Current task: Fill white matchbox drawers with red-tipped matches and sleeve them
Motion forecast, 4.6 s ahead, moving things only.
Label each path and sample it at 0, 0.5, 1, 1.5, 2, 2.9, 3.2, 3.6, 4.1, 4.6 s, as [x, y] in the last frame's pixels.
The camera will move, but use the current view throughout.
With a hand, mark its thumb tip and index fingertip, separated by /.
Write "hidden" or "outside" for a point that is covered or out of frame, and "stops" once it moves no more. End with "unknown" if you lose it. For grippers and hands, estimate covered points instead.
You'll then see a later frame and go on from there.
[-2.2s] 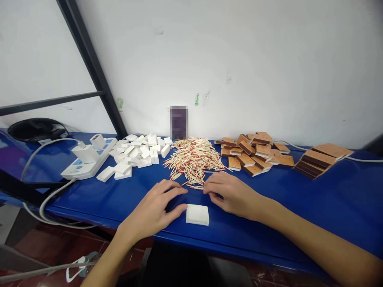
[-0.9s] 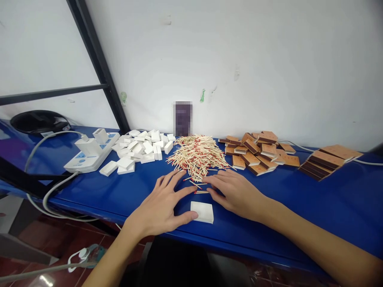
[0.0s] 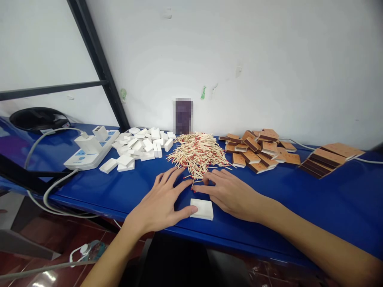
orange-brown matchbox sleeve: [258, 167] [258, 167] [251, 187] stops
left hand: [197, 209]/[194, 182] [196, 211]/[197, 187] [196, 212]/[197, 194] [194, 209]/[195, 196] [190, 198]/[194, 189] [186, 198]/[189, 191] [187, 196]/[189, 188] [190, 204]/[195, 193] [192, 219]/[196, 195] [192, 207]/[195, 189]
right hand: [210, 191]/[194, 191] [217, 181]/[215, 182] [210, 187]/[201, 188] [209, 186]/[200, 184] [209, 188]/[199, 186] [206, 191]/[205, 193] [201, 189]/[202, 191] [201, 188]/[200, 190] [202, 190]/[201, 193] [207, 187]/[205, 190]

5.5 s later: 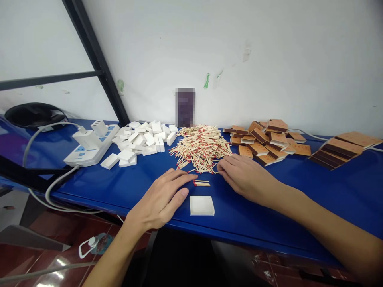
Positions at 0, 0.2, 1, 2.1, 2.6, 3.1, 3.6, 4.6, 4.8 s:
left hand: [187, 187]/[198, 178] [177, 181]/[192, 172] [182, 183]/[176, 197] [193, 192]/[201, 184] [187, 181]/[190, 171] [188, 182]/[192, 174] [188, 182]/[192, 173] [191, 185]/[195, 178] [189, 182]/[193, 175]
right hand: [220, 170]/[222, 175] [220, 169]/[214, 172] [205, 178]/[198, 176] [209, 172]/[205, 174] [209, 175]/[208, 177] [207, 179]/[207, 180] [207, 171]/[200, 173] [204, 173]/[200, 175] [203, 176]/[199, 178]

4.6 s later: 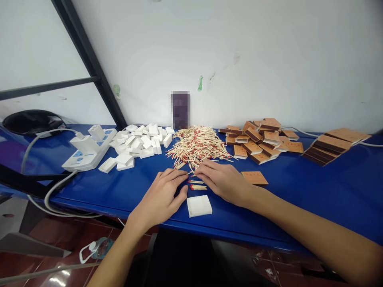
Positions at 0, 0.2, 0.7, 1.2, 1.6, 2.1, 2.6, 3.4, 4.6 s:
white matchbox drawer: [199, 206] [199, 206] [199, 206] [199, 206] [200, 203] [197, 205] [197, 204] [198, 201] [194, 197]
small bunch of red-tipped matches: [198, 187] [198, 187] [198, 185] [195, 185] [196, 186] [197, 185] [196, 185] [198, 183] [201, 177]
left hand: [188, 186]/[192, 178] [185, 183]/[189, 175] [189, 188]/[192, 177] [188, 192]/[193, 184] [194, 207]/[195, 187] [197, 217]/[189, 199] [197, 218]/[188, 200] [193, 210]/[204, 207] [191, 207]/[201, 195]
right hand: [200, 173]/[196, 175] [199, 176]/[195, 179] [200, 178]/[196, 180] [200, 184]/[195, 181] [198, 189]/[193, 185] [203, 187]/[202, 188] [204, 190]/[204, 186] [206, 188]/[207, 186] [210, 181]/[212, 174]

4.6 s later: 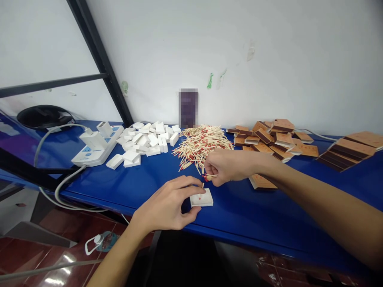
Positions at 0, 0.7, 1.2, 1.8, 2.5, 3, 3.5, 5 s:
white matchbox drawer: [201, 198] [203, 196] [203, 196] [204, 194] [205, 195] [200, 188] [204, 196] [206, 204]
small bunch of red-tipped matches: [209, 177] [210, 180] [201, 193] [199, 192] [204, 196] [198, 188] [204, 196] [204, 204]
left hand: [198, 207]/[208, 195] [199, 205]/[203, 200] [200, 204]/[195, 192] [203, 204]/[192, 194] [204, 206]/[199, 196] [202, 194]/[197, 192] [200, 202]/[202, 187] [186, 179]/[187, 170]
right hand: [217, 182]/[220, 175] [221, 184]/[226, 178] [207, 197]/[217, 192] [202, 198]/[214, 195] [213, 188]/[218, 192] [206, 192]/[216, 193] [219, 173]/[227, 178] [212, 177]/[202, 175]

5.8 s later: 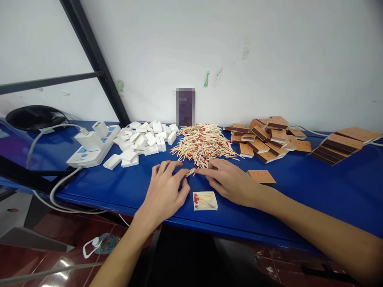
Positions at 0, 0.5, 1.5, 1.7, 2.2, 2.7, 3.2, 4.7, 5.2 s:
small bunch of red-tipped matches: [190, 172] [191, 172] [196, 178] [197, 180] [198, 182] [201, 182] [200, 183] [195, 178] [197, 178]
left hand: [184, 178]/[189, 174] [184, 180]/[192, 172] [188, 181]/[195, 176] [186, 179]/[190, 173] [187, 186]/[201, 174] [192, 190]/[202, 180] [187, 181]/[196, 172] [188, 185]/[199, 169] [189, 187]/[201, 171]
right hand: [209, 177]/[195, 173] [209, 179]/[200, 186] [202, 177]/[199, 181] [202, 178]/[200, 182] [204, 183]/[203, 187] [206, 182]/[203, 183] [207, 183]/[206, 186] [201, 179]/[201, 183] [206, 176]/[204, 181]

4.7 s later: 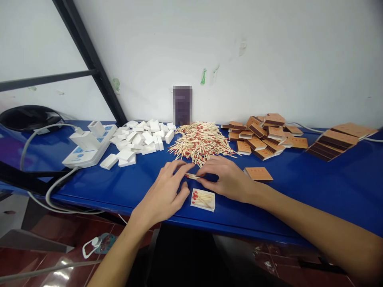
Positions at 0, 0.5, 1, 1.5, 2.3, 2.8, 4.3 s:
left hand: [186, 183]/[197, 167] [186, 186]/[199, 169] [188, 187]/[203, 175] [188, 186]/[199, 177] [190, 185]/[199, 176] [190, 184]/[196, 173] [190, 185]/[198, 173]
right hand: [198, 178]/[199, 181] [204, 174]/[202, 179] [216, 171]/[213, 172] [210, 175]/[205, 176] [209, 174]/[204, 179] [209, 172]/[203, 176] [202, 167]/[204, 170]

